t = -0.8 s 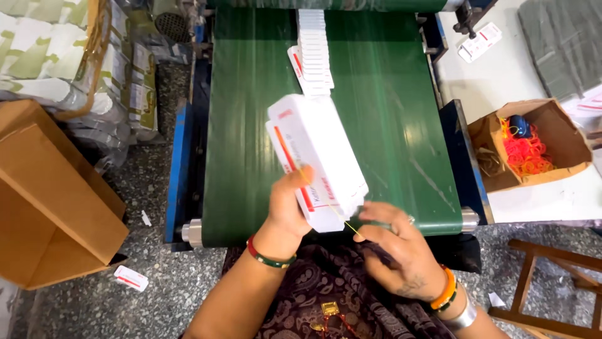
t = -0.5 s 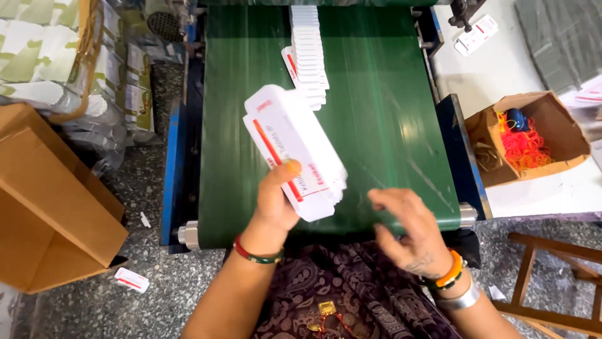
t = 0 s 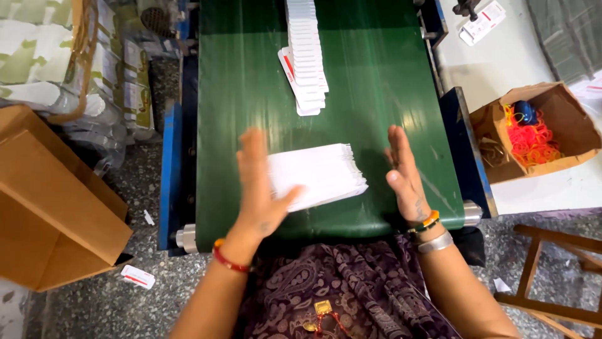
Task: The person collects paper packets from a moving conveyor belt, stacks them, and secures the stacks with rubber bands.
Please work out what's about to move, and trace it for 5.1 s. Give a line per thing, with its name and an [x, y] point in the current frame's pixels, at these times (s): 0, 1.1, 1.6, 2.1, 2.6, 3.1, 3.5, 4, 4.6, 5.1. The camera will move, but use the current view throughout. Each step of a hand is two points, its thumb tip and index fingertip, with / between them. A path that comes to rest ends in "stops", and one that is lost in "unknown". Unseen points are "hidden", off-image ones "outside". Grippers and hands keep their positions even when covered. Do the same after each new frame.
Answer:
banded stack of white and red paper packets: [315, 176] [419, 176] [565, 181] [551, 193] [551, 193] [551, 193] [551, 193] hidden hidden hidden
small bunch of white and red paper packets: [287, 66] [287, 66] [287, 66] [282, 94] [263, 161] [313, 190] [325, 203] [348, 192] [400, 162] [333, 162]
long overlapping stack of white paper packets: [306, 55] [306, 55] [306, 55] [306, 55] [306, 55] [306, 55] [306, 55] [306, 55] [306, 55] [294, 73]
left hand: [302, 191]/[263, 135] outside/[538, 297] [590, 168]/[569, 142] [280, 96]/[276, 109] [255, 157]/[260, 161] [280, 182]/[306, 166] [286, 170]/[316, 170] [336, 206]/[333, 182] [289, 178]/[297, 171] [301, 135]/[308, 131]
right hand: [389, 174]/[397, 128] [423, 222]/[449, 176] [569, 190]/[562, 190] [588, 206]/[583, 204] [366, 202]/[360, 178] [321, 201]/[321, 186] [336, 226]/[332, 203] [334, 222]/[345, 187] [401, 179]/[421, 149] [343, 144]/[337, 130]

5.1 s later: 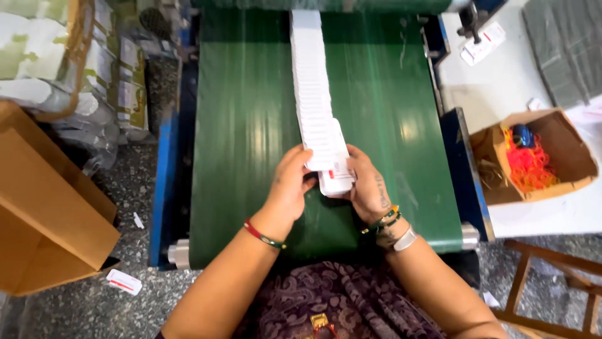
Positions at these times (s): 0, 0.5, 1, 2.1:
long overlapping stack of white paper packets: [313, 99] [321, 65] [324, 94] [332, 197]
left hand: [307, 151]/[313, 147] [306, 53]/[309, 55] [311, 68]/[309, 66] [328, 223]/[311, 153]
right hand: [348, 162]/[341, 147] [345, 47]/[316, 56] [325, 65]/[312, 68] [316, 222]/[332, 178]

